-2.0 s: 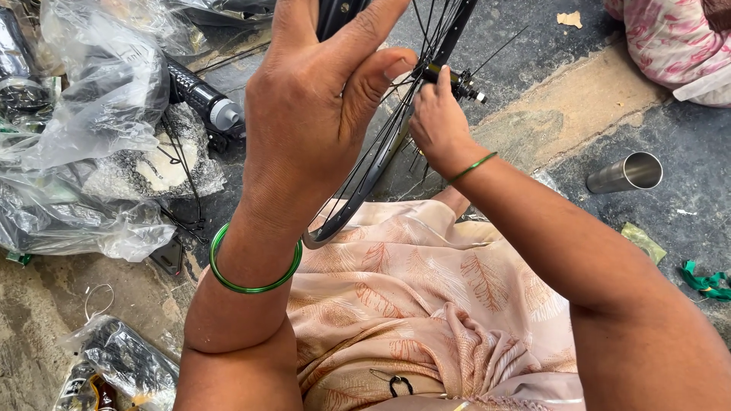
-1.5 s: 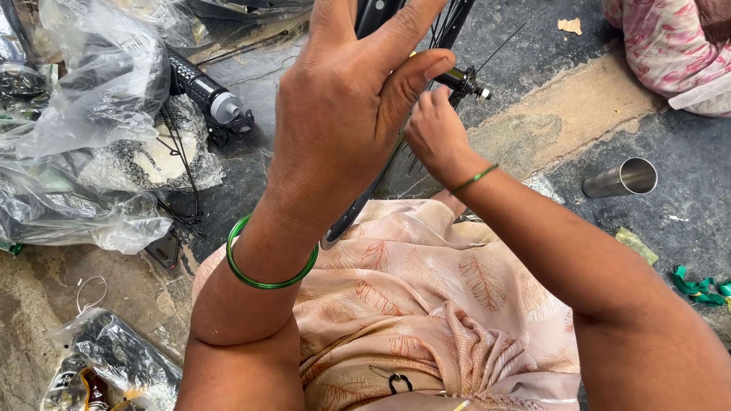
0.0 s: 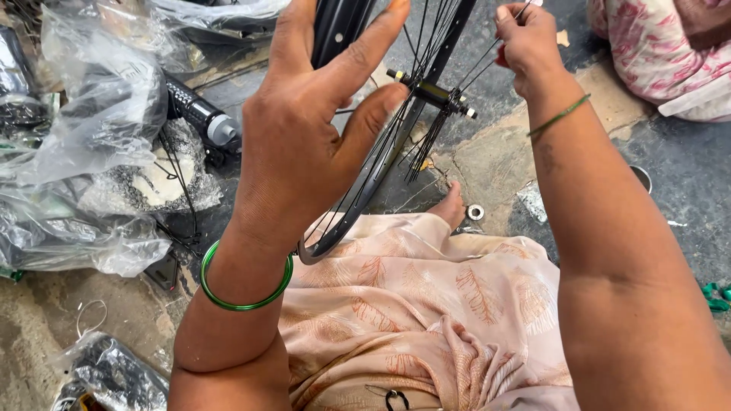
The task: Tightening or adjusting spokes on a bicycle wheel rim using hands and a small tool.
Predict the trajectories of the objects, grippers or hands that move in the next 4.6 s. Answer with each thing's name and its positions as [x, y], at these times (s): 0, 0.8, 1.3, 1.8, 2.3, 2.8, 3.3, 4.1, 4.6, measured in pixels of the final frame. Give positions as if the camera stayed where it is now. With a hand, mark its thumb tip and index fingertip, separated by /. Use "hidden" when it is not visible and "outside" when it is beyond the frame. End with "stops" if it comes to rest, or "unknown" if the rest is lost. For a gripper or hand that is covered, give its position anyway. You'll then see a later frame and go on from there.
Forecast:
black spoked bicycle wheel: [427, 91] [430, 82] [429, 86] [432, 85] [439, 81] [444, 72] [440, 79] [423, 84] [421, 89]
left hand: [387, 87]/[390, 18] [335, 65]/[388, 8] [335, 69]/[386, 11] [331, 65]/[380, 7] [341, 53]/[385, 11] [378, 79]/[370, 62] [375, 87]/[340, 85] [329, 76]/[300, 69] [347, 85]/[317, 68]
right hand: [499, 5]/[496, 17] [418, 151]/[417, 133] [422, 125]/[436, 112] [432, 129]/[428, 114] [392, 175]/[400, 168] [380, 86]/[379, 80] [486, 74]/[475, 40] [474, 108]/[463, 72] [370, 101]/[385, 65]

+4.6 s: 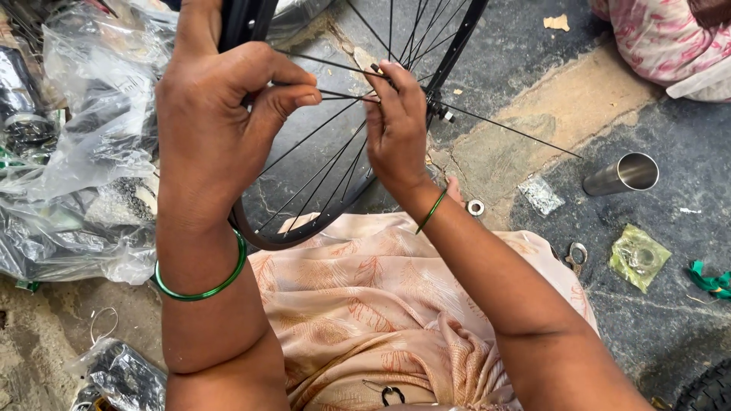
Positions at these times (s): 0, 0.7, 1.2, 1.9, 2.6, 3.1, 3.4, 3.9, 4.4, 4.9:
black spoked bicycle wheel: [405, 89] [402, 101] [412, 96] [421, 95] [393, 94] [386, 84] [387, 90] [381, 78] [380, 88] [385, 84]
left hand: [322, 92]/[292, 77] [274, 71]/[285, 20] [296, 109]/[242, 17] [299, 152]/[260, 59] [330, 123]/[279, 30] [342, 135]/[296, 44] [346, 141]/[303, 54] [304, 104]/[318, 40] [318, 97]/[321, 40] [300, 107]/[313, 56]
right hand: [361, 102]/[372, 65] [476, 20]/[446, 40] [474, 45]/[451, 63] [463, 54]/[441, 77] [425, 76]/[407, 96] [426, 81]/[407, 101] [423, 83]/[405, 104] [412, 95]/[402, 114] [402, 105]/[397, 122] [430, 88]/[408, 100]

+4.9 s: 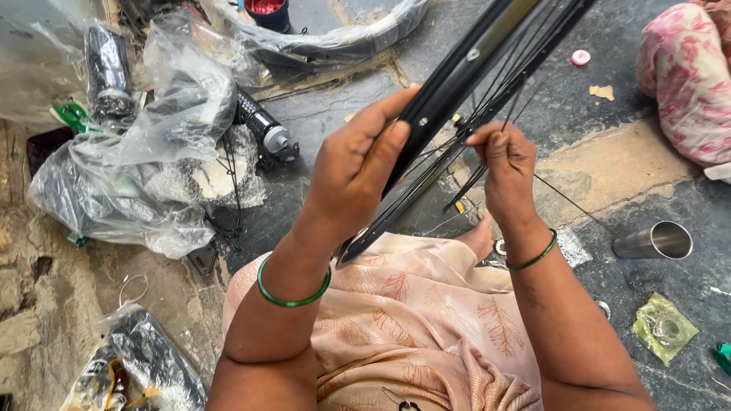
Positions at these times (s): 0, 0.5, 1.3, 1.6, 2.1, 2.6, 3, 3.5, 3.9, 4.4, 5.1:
black spoked bicycle wheel: [461, 123] [460, 111] [459, 100] [454, 93] [456, 93] [458, 90] [473, 100] [454, 108] [447, 106] [455, 95] [424, 111]
left hand: [403, 126]/[417, 89] [394, 200]/[387, 175] [419, 137]/[445, 120] [383, 160]/[402, 142] [379, 155]/[397, 130] [383, 154]/[403, 133] [319, 194]/[334, 173] [290, 206]/[298, 187] [293, 199]/[297, 185] [327, 186]/[337, 171] [397, 160]/[421, 134]
right hand: [494, 134]/[470, 142] [479, 126]/[460, 136] [454, 138]/[446, 131] [645, 169]/[670, 142] unknown

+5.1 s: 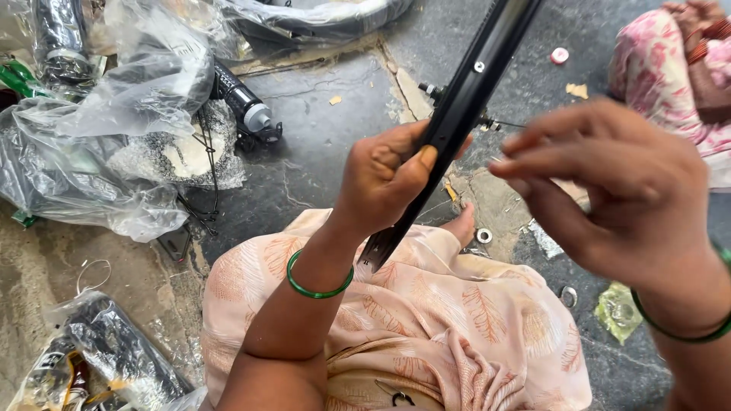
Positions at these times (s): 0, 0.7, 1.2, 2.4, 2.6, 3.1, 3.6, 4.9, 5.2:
black spoked bicycle wheel: [457, 105] [446, 104] [461, 93] [455, 114] [468, 118] [477, 124] stops
small silver spoke nipple: [493, 161] hidden hidden [408, 201] hidden hidden hidden hidden hidden
left hand: [428, 153]/[451, 128] [425, 154]/[441, 130] [438, 175]/[432, 161] [436, 150]/[454, 141] [451, 150]/[459, 129] [458, 160]/[462, 144] [455, 162]/[463, 144] [461, 171]/[462, 150] [452, 164]/[466, 144]
right hand: [514, 173]/[506, 174] [431, 138]/[424, 111] [416, 166]/[402, 129] [472, 140]/[456, 141] [459, 148]/[443, 146] [462, 150]/[445, 150] [459, 156]/[444, 153] [475, 161]/[450, 148] [459, 166]/[439, 151]

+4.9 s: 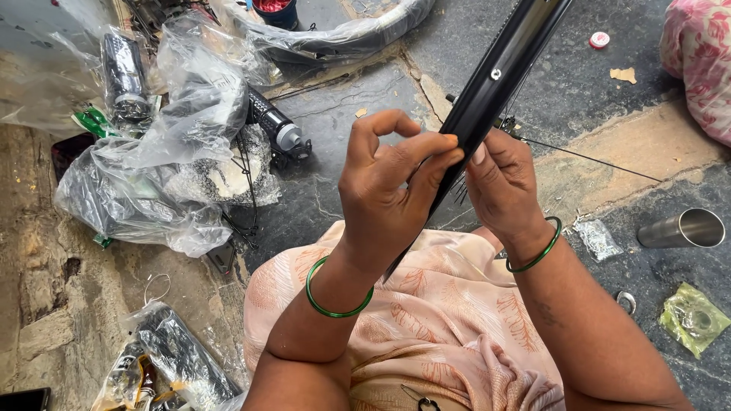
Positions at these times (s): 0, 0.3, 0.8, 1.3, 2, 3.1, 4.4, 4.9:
black spoked bicycle wheel: [475, 112] [470, 109] [464, 106] [465, 103] [490, 108] [537, 106] [457, 118] [471, 121]
small silver spoke nipple: hidden hidden hidden hidden hidden hidden [442, 144] [459, 142]
left hand: [454, 157]/[449, 135] [443, 151]/[454, 129] [449, 147]/[443, 127] [437, 145]/[442, 128] [441, 136]/[440, 120] [437, 130]/[434, 117] [416, 205]/[404, 166] [427, 209]/[428, 163]
right hand: [476, 149]/[450, 138] [459, 155]/[439, 142] [443, 139]/[459, 144] [437, 137]/[444, 131] [455, 136]/[449, 127] [453, 134]/[461, 97] [478, 83]/[475, 80] [489, 77]/[502, 88]

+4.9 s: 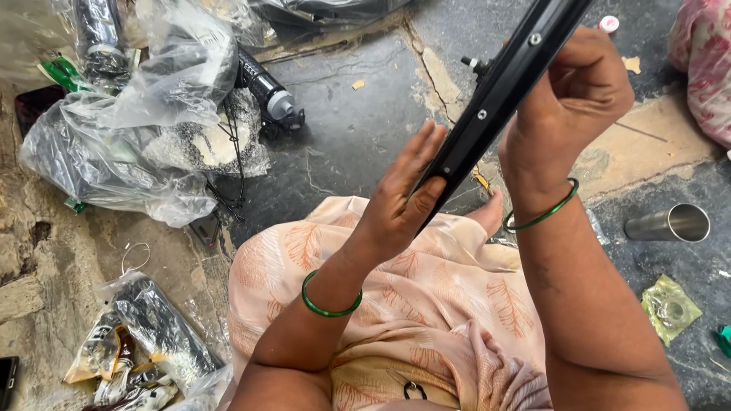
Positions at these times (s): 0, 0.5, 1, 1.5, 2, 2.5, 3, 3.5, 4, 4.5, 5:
black spoked bicycle wheel: [498, 91] [501, 89] [508, 81] [503, 63] [517, 57] [504, 44] [518, 62] [499, 75] [495, 70] [499, 95] [508, 89]
small silver spoke nipple: [482, 114] [487, 110] [500, 102] hidden hidden hidden hidden hidden hidden hidden hidden
small silver spoke nipple: hidden hidden hidden hidden [536, 187] [564, 158] hidden hidden hidden hidden hidden
left hand: [440, 184]/[443, 135] [443, 186]/[457, 158] [451, 177]/[467, 146] [415, 162]/[433, 139] [384, 160]/[390, 135] [438, 150]/[457, 118] [476, 155]/[496, 122] [480, 150]/[499, 147] [482, 153]/[500, 128] [479, 187]/[479, 165] [466, 178]/[456, 195]
right hand: [526, 41]/[538, 55] [532, 48]/[534, 39] [539, 26]/[554, 41] [660, 105]/[686, 93] [535, 188]/[544, 196] [567, 156]/[571, 151] [500, 140]/[483, 99] [490, 157]/[473, 126] [505, 142]/[477, 107] [448, 185]/[417, 124] [464, 186]/[443, 130]

